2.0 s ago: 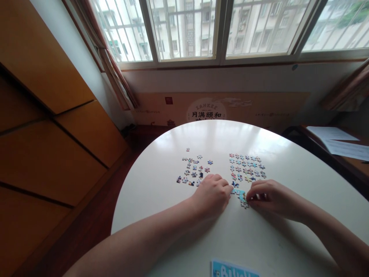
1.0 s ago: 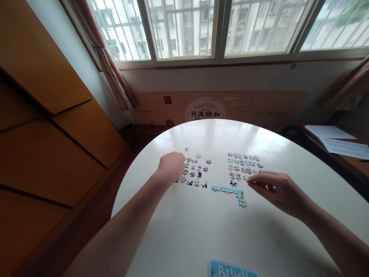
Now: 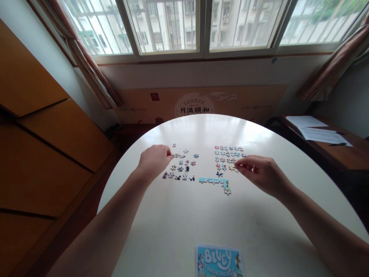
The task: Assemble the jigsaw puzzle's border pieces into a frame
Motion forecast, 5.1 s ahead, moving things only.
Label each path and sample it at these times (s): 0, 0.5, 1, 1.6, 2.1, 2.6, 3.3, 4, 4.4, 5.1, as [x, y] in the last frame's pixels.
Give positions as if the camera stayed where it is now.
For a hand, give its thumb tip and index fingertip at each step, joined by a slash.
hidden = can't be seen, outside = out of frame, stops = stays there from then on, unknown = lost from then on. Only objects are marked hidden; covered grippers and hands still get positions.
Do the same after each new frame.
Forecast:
small multicolored jigsaw edge piece: [172, 156] [223, 174] [224, 177] [225, 181] [229, 193] stops
left hand: [174, 157]/[172, 160] [224, 177]/[219, 179] [224, 180]/[220, 183] [226, 184]/[221, 187] [221, 190]/[229, 189] [224, 192]/[230, 192] [216, 187]/[225, 184] [217, 197]/[225, 198] [221, 196]/[223, 200] [222, 198]/[222, 200]
right hand: [238, 168]/[236, 169] [233, 178]/[230, 177] [232, 182]/[230, 179] [231, 183]/[229, 183] [235, 196]/[235, 198] [236, 196]/[234, 198] [237, 193]/[233, 195] [233, 189]/[234, 190] stops

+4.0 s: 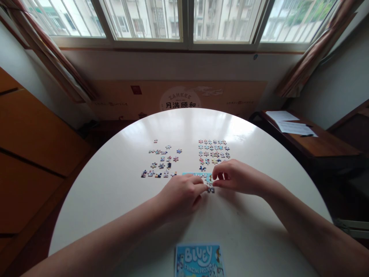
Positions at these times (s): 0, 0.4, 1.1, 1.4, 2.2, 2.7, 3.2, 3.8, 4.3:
left hand: [199, 194]/[207, 194] [203, 193]/[205, 196] [204, 194]/[204, 196] [194, 185]/[200, 188] [197, 186]/[194, 196] [198, 187]/[197, 195] [186, 174]/[198, 179] [139, 152]/[144, 160] [145, 154]/[152, 158]
right hand: [215, 184]/[216, 185] [215, 186]/[218, 187] [214, 186]/[216, 187] [215, 184]/[217, 185] [216, 172]/[210, 176] [217, 172]/[213, 175] [216, 160]/[212, 160] [218, 158]/[213, 162] [216, 162]/[213, 167]

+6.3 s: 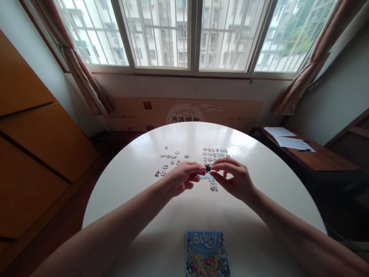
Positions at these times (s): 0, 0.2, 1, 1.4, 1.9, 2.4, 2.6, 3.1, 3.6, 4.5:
small dark blue jigsaw edge piece: [208, 168] [208, 169] [208, 174] [214, 166] [219, 190] [216, 194] stops
left hand: [207, 170]/[202, 172] [207, 172]/[204, 174] [206, 174]/[205, 179] [207, 179]/[208, 183] [203, 184]/[212, 183] [204, 187]/[215, 191] stops
right hand: [213, 173]/[212, 172] [213, 175]/[211, 175] [214, 178]/[212, 180] [219, 169]/[218, 171] [223, 191]/[222, 193] [220, 195]/[217, 196] [220, 194]/[217, 196] [222, 193]/[217, 194] [221, 193]/[215, 193] [223, 193]/[218, 194]

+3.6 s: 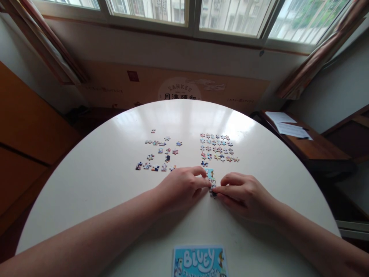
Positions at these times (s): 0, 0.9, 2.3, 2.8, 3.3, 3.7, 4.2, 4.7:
left hand: [203, 185]/[212, 190] [202, 183]/[212, 189] [205, 184]/[213, 188] [197, 182]/[207, 191] [189, 183]/[198, 192] [193, 186]/[200, 195] [196, 182]/[195, 191] [195, 188]/[196, 193]
right hand: [221, 195]/[213, 194] [224, 195]/[216, 196] [231, 176]/[226, 179] [232, 175]/[227, 179] [236, 173]/[233, 179] [241, 171]/[239, 188] [234, 174]/[239, 191] [234, 152]/[232, 174]

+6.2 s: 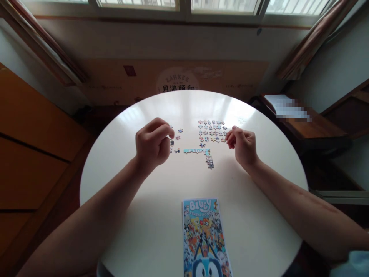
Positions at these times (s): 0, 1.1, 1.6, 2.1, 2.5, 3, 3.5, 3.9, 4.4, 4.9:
left hand: [166, 138]/[172, 142] [135, 117]/[137, 123] [132, 124]/[130, 120] [129, 126]/[127, 122] [132, 128]/[130, 125] [138, 127]/[136, 125] [139, 127]/[141, 129] [138, 147]/[135, 148] [142, 149]/[136, 150] [150, 140]/[141, 144]
right hand: [234, 125]/[230, 144] [233, 129]/[237, 148] stops

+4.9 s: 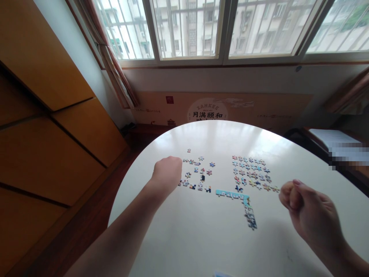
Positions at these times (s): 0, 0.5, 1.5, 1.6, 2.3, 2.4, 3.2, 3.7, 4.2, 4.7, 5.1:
left hand: [184, 169]/[177, 174] [193, 164]/[192, 169] [201, 167]/[201, 169] [202, 168]/[203, 170] [206, 170]/[207, 170] [206, 169]/[207, 170] [177, 148]/[180, 148] [176, 153]/[179, 149] [173, 156]/[178, 150] stops
right hand: [293, 182]/[301, 210] [292, 181]/[300, 209] [295, 179]/[301, 207] [295, 179]/[301, 207] [300, 178]/[305, 207] [300, 178]/[305, 207] [293, 181]/[300, 210] stops

